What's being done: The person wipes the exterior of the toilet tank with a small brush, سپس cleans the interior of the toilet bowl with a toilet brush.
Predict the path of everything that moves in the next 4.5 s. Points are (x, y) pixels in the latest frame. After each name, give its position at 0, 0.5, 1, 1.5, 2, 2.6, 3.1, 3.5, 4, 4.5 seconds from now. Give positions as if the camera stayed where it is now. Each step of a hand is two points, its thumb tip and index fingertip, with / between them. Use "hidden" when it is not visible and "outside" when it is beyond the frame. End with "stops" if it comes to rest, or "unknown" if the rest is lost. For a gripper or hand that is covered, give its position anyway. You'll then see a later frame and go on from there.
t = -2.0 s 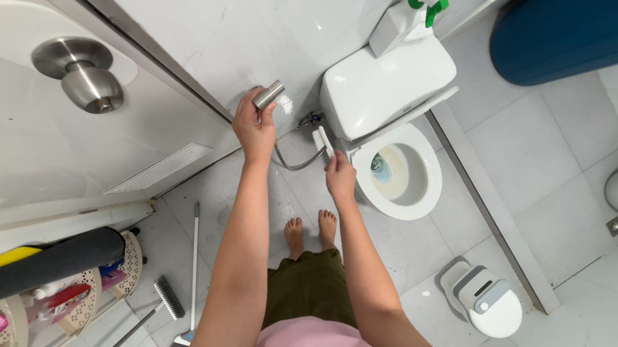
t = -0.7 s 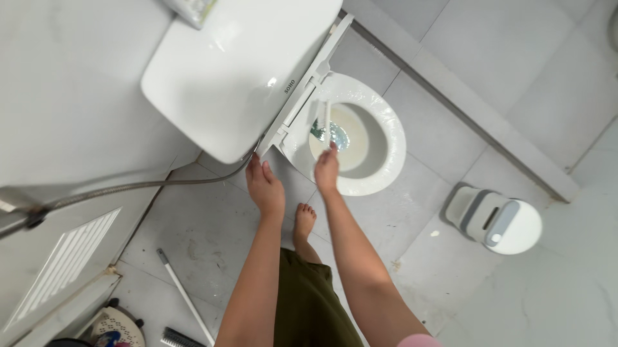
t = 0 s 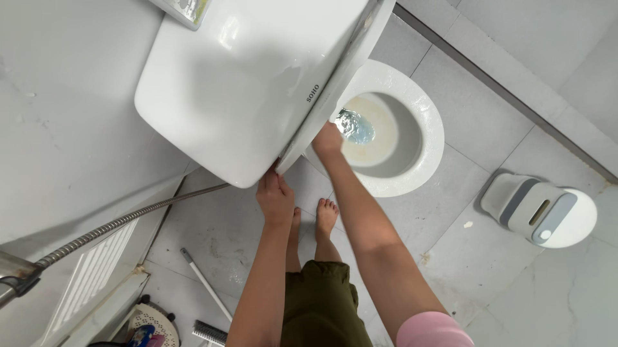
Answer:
small white scrub brush: hidden hidden (329, 134) hidden hidden (303, 146) (292, 154) (291, 170) (296, 147) (314, 118)
white toilet lid and seat: (336, 85) (343, 84) (342, 84) (347, 83) (334, 88) (315, 99) (308, 93) (305, 82) (306, 75) (310, 69)
left hand: (276, 170)/(273, 161) (281, 168)/(279, 165) (282, 168)/(281, 161) (282, 168)/(279, 161) (281, 168)/(280, 162) (276, 165)/(275, 163) (275, 162)/(275, 161) (277, 166)/(269, 153) (264, 158)/(272, 162) (269, 153)/(274, 156)
right hand: (317, 136)/(329, 107) (310, 131)/(321, 119) (304, 139)/(307, 133) (308, 131)/(311, 126) (302, 150)/(309, 141) (323, 180)/(314, 155) (304, 182)/(303, 170) (304, 209)/(304, 191) (304, 190)/(310, 165) (317, 169)/(325, 144)

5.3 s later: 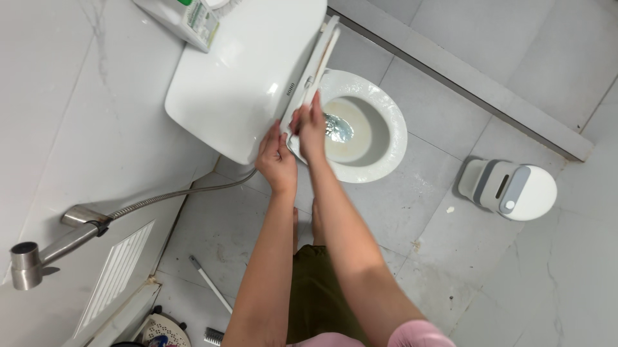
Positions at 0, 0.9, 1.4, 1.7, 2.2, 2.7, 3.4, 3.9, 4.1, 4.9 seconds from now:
small white scrub brush: (323, 60) (319, 91) (319, 85) (339, 52) (339, 46) (332, 50) (320, 103) (313, 133) (311, 143) (407, 128)
white toilet lid and seat: (309, 75) (318, 79) (318, 73) (318, 79) (318, 79) (318, 79) (318, 79) (318, 79) (318, 79) (345, 107)
left hand: (280, 135)/(275, 120) (289, 138)/(286, 122) (291, 133)/(286, 119) (302, 150)/(299, 143) (306, 149)/(307, 144) (304, 147)/(307, 141) (301, 147)/(303, 142) (295, 151)/(298, 146) (297, 151)/(290, 148) (318, 164)/(315, 164)
right hand: (302, 106)/(312, 86) (301, 135)/(306, 122) (304, 125)/(312, 108) (320, 97)/(332, 82) (322, 81)/(328, 70) (320, 81)/(325, 71) (298, 133)/(302, 124) (318, 162)/(321, 138) (315, 148)/(321, 128) (383, 155)/(385, 149)

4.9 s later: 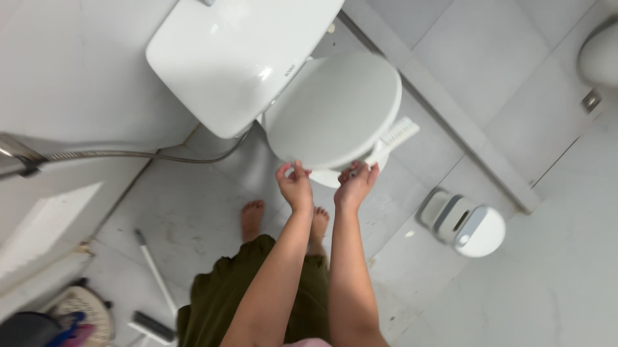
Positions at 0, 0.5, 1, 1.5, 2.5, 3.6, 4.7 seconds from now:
small white scrub brush: (389, 142) (340, 114) (300, 83) hidden hidden hidden hidden
white toilet lid and seat: (333, 109) (324, 120) (343, 127) stops
left hand: (297, 161)/(293, 160) (316, 181)/(307, 184) (331, 193)/(313, 172) (296, 174)/(291, 157) (287, 162)/(281, 151) (293, 161)/(285, 152) (295, 161)/(287, 153)
right hand: (362, 164)/(365, 158) (346, 151)/(352, 135) (297, 106)/(309, 86) (296, 101)/(304, 97) (338, 92)/(339, 88) (321, 89)/(317, 76) (343, 72)/(344, 68)

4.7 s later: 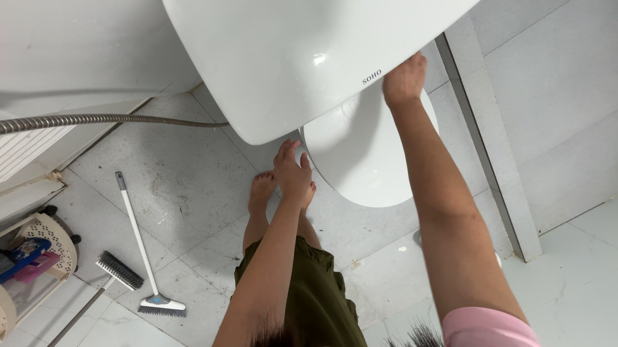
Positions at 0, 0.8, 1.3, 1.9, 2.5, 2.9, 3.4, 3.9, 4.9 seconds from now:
left hand: (304, 156)/(298, 143) (314, 148)/(308, 132) (310, 150)/(303, 134) (307, 153)/(299, 138) (307, 155)/(298, 139) (308, 157)/(299, 141) (309, 156)/(301, 142) (311, 154)/(303, 139) (314, 155)/(306, 139)
right hand: (392, 67)/(394, 61) (375, 81)/(374, 76) (365, 96)/(361, 87) (343, 96)/(340, 82) (356, 94)/(355, 84) (357, 88)/(360, 79) (375, 84)/(377, 78) (381, 81)/(379, 76) (406, 71)/(400, 58)

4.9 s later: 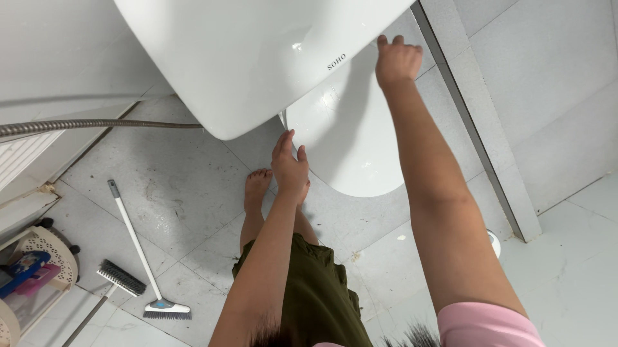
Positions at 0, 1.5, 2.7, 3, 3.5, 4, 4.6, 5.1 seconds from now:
small white scrub brush: hidden hidden (344, 85) (365, 64) (363, 63) hidden hidden hidden
right hand: (388, 57)/(381, 44) (345, 76)/(341, 63) (348, 100)/(336, 85) (376, 86)/(368, 67) (373, 82)/(363, 63) (337, 89)/(342, 84) (312, 102)/(311, 98) (320, 121)/(319, 119)

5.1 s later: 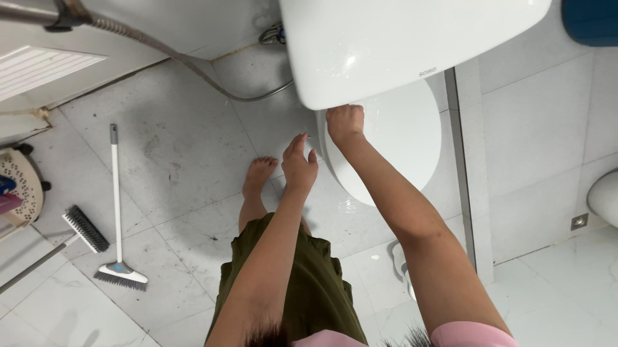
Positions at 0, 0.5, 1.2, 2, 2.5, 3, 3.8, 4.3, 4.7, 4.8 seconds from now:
small white scrub brush: hidden hidden (405, 86) (371, 87) (349, 88) (378, 173) (386, 169) (394, 169) (398, 143) (404, 124)
white toilet lid and seat: (384, 137) (384, 137) (384, 137) (384, 137) (384, 137) (384, 137) (384, 137) (367, 135) (373, 136) (382, 133)
left hand: (312, 152)/(305, 135) (315, 155)/(308, 136) (320, 150)/(315, 131) (322, 150)/(316, 131) (323, 154)/(321, 136) (316, 183)/(325, 169) (331, 193)/(331, 176) (320, 184)/(311, 171) (295, 167)/(283, 141) (303, 154)/(296, 133)
right hand: (340, 127)/(339, 125) (378, 97)/(380, 100) (402, 107)/(399, 84) (411, 111)/(405, 86) (360, 133)/(356, 107) (362, 192)/(363, 192) (365, 183)/(362, 179) (373, 187)/(369, 182) (367, 177)/(367, 169) (371, 165)/(369, 156)

